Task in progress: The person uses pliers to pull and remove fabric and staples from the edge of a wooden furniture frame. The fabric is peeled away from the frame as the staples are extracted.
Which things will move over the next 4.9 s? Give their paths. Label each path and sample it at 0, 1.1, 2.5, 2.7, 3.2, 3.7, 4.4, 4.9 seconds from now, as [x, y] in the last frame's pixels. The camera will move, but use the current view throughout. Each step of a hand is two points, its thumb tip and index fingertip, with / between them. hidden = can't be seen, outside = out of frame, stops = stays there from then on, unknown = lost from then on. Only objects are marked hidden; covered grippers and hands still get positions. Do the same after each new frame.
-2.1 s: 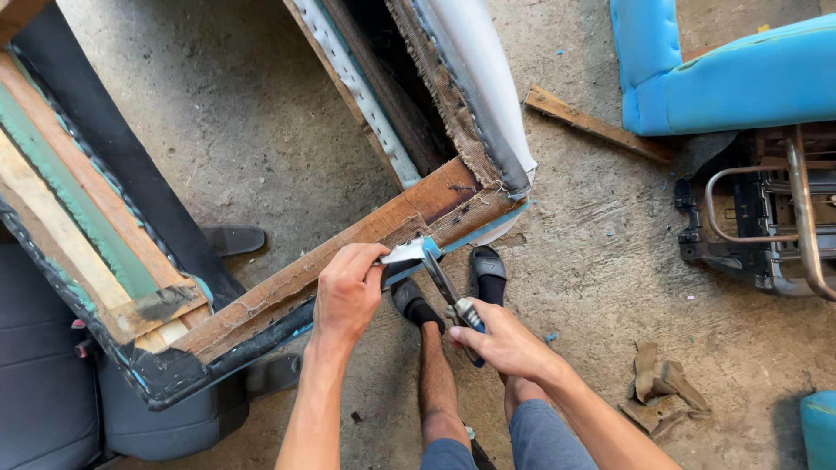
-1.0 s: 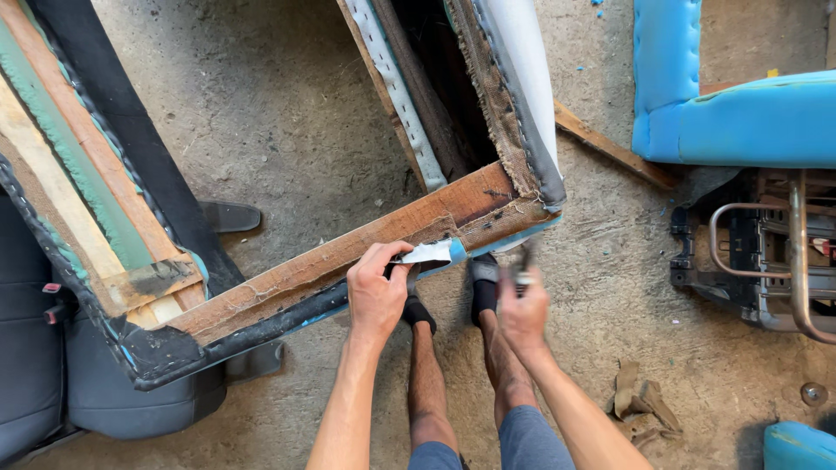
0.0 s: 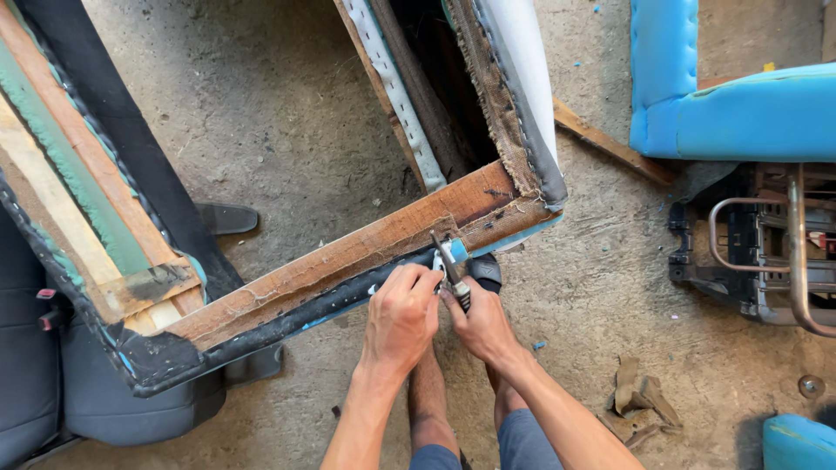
blue-handled needle-nose pliers: [458, 286] [458, 303] [360, 348] [226, 407] [280, 403] [344, 415] [258, 407] outside
black vinyl strip with white backing: [439, 265] [430, 280] [316, 378] outside [292, 334] [325, 301] [294, 332] [198, 403]
left hand: [433, 293]/[439, 275] [416, 310]/[413, 301] outside outside [212, 374]/[204, 354] [301, 313]/[300, 315] [239, 367]/[234, 369] outside
right hand: [445, 294]/[455, 296] [443, 312]/[454, 322] [335, 337]/[337, 351] [206, 410]/[211, 426] [265, 434]/[273, 441] [327, 453]/[332, 434] [234, 415]/[238, 423] outside/[220, 468]

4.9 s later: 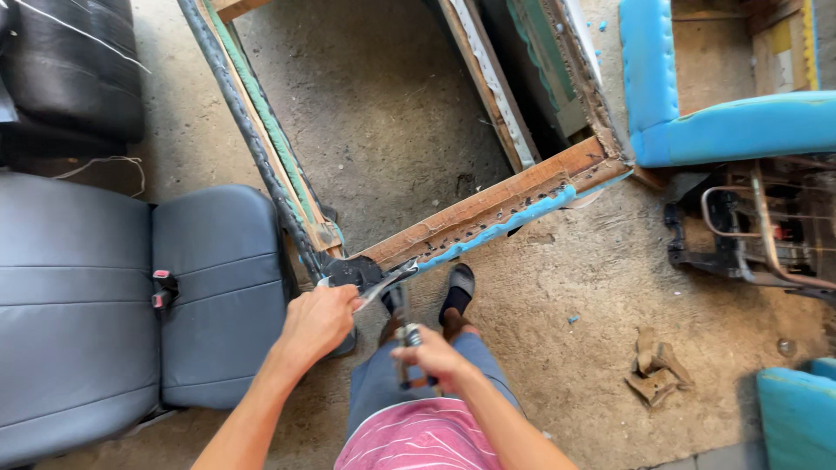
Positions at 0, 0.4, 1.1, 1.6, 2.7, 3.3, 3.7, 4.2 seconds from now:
blue-handled needle-nose pliers: [409, 336] [417, 290] [394, 312] [392, 309] [431, 306] [424, 290] [506, 306] [517, 283]
black vinyl strip with white backing: [372, 291] [381, 307] [350, 316] [341, 328] [335, 277] stops
left hand: [360, 299]/[349, 308] [375, 311]/[363, 321] [316, 342]/[308, 349] [321, 359]/[309, 366] [395, 270]/[391, 270] [396, 256]/[389, 260] [426, 244]/[420, 240] [428, 243]/[424, 238]
right hand: [393, 348]/[397, 336] [409, 297]/[405, 293] [381, 323]/[383, 324] [377, 307]/[376, 315] [421, 318]/[420, 310] [416, 294]/[422, 293] [492, 301]/[495, 303] [508, 291]/[506, 276]

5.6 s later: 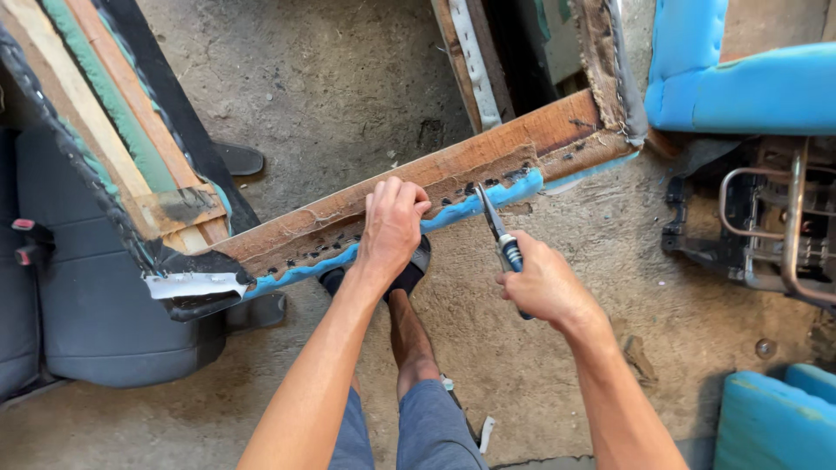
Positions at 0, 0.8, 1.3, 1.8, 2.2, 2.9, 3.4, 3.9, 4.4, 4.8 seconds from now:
blue-handled needle-nose pliers: [507, 243] [497, 246] [511, 263] [490, 315] [473, 252] [480, 239] [475, 219] [467, 259] [499, 345] [449, 286]
left hand: [427, 202]/[421, 202] [427, 200]/[421, 201] [430, 211]/[427, 205] [429, 215]/[421, 212] [417, 216]/[410, 206] [420, 204]/[421, 199] [414, 208]/[416, 203] [412, 225]/[405, 209] [402, 225]/[399, 216] [395, 221]/[393, 211]
right hand: [502, 274]/[502, 251] [485, 254]/[496, 247] [494, 254]/[507, 247] [472, 329]/[477, 307] [463, 276]/[467, 245] [471, 254]/[466, 254] [467, 241]/[485, 251] [454, 260]/[465, 248] [489, 334]/[488, 334] [441, 303]/[435, 286]

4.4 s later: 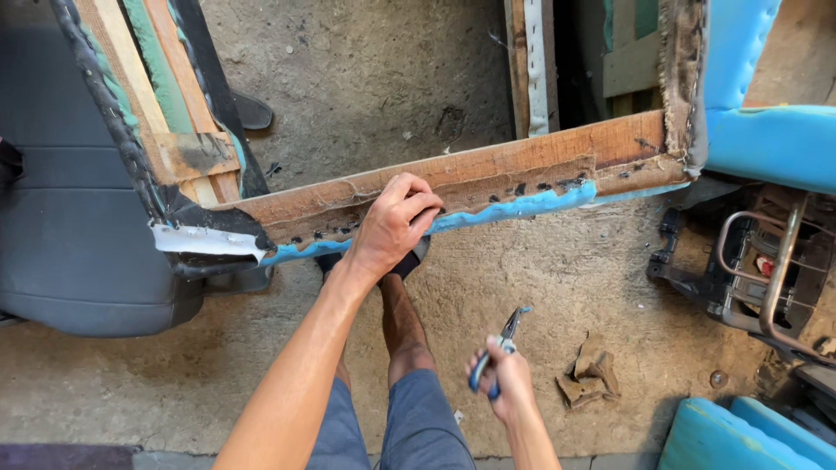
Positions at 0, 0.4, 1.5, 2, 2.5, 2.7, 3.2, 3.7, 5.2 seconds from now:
blue-handled needle-nose pliers: [500, 346] [469, 281] [465, 327] [417, 321] [360, 321] [343, 320] [313, 311] [349, 234] [323, 182]
black vinyl strip with white backing: [206, 242] [206, 242] [206, 242] [206, 242] [188, 241] [191, 238] [162, 236] [277, 260] hidden
black fabric patch: [219, 219] [219, 219] [219, 219] [219, 219] [219, 219] [219, 219] [219, 219] [219, 219] [242, 246]
left hand: [438, 211]/[437, 201] [431, 205]/[433, 195] [347, 228]/[338, 223] [291, 239]/[279, 232] [269, 263]/[262, 246] [261, 257]/[259, 246] [231, 247]/[231, 222] [279, 265]/[269, 275] [237, 231]/[244, 222]
right hand: [492, 334]/[489, 334] [460, 298]/[452, 278] [451, 333]/[453, 328] [399, 338]/[406, 310] [353, 349]/[353, 309] [336, 350]/[330, 310] [311, 346]/[301, 310] [334, 244]/[344, 207] [310, 188]/[323, 157]

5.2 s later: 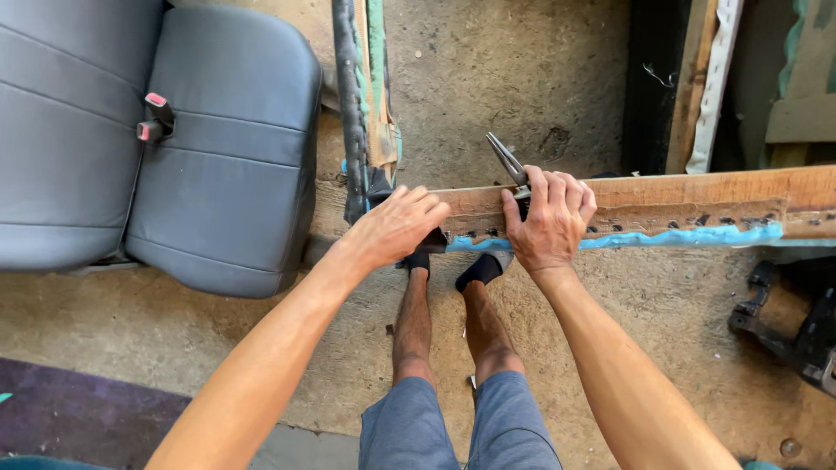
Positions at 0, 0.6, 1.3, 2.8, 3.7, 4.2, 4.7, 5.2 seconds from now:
blue-handled needle-nose pliers: [524, 191] [528, 192] [526, 190] [574, 213] [493, 260] [468, 281] [475, 289] [480, 285]
black fabric patch: [428, 236] [375, 258] hidden hidden hidden [522, 186] stops
left hand: [426, 222]/[437, 214] [364, 255]/[366, 247] [303, 205]/[310, 203] [440, 231]/[439, 228] [443, 247]/[442, 240] [442, 250]/[441, 240] [443, 244]/[443, 234] [442, 241]/[440, 233]
right hand: [506, 193]/[532, 167] [510, 194]/[536, 167] [508, 192]/[532, 166] [562, 215]/[559, 197] [483, 272]/[486, 278] [454, 275]/[467, 274] [460, 299]/[458, 289] [474, 306]/[455, 298]

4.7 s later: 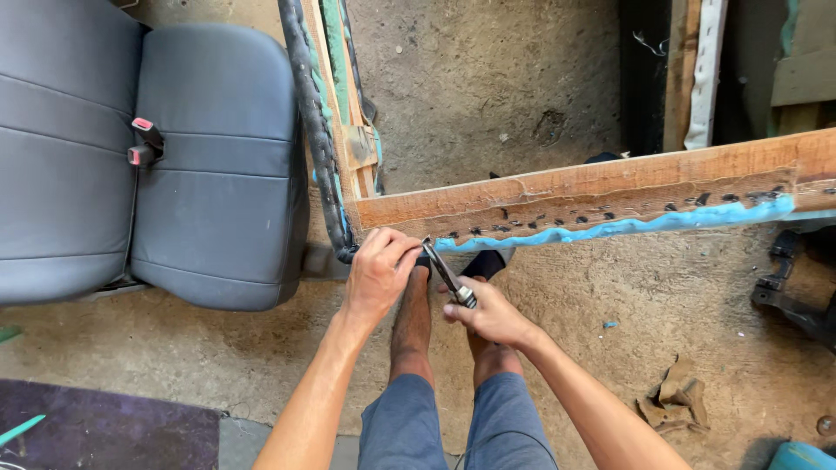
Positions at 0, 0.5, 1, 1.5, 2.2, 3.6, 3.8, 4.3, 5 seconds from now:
blue-handled needle-nose pliers: [462, 294] [464, 290] [457, 287] [464, 286] [421, 295] [395, 304] [396, 300] [412, 303] [461, 353]
left hand: [418, 253]/[416, 242] [417, 249]/[414, 241] [417, 256]/[416, 246] [410, 258]/[411, 242] [413, 263]/[408, 253] [410, 277]/[415, 293] [404, 273]/[414, 287] [417, 289]/[430, 292] [399, 302]/[383, 283]
right hand: [447, 306]/[446, 295] [459, 314]/[440, 305] [442, 292]/[457, 303] [456, 296]/[461, 285] [409, 305]/[398, 303] [398, 338]/[395, 322] [392, 321]/[377, 320] [418, 337]/[438, 312] [443, 401]/[448, 361]

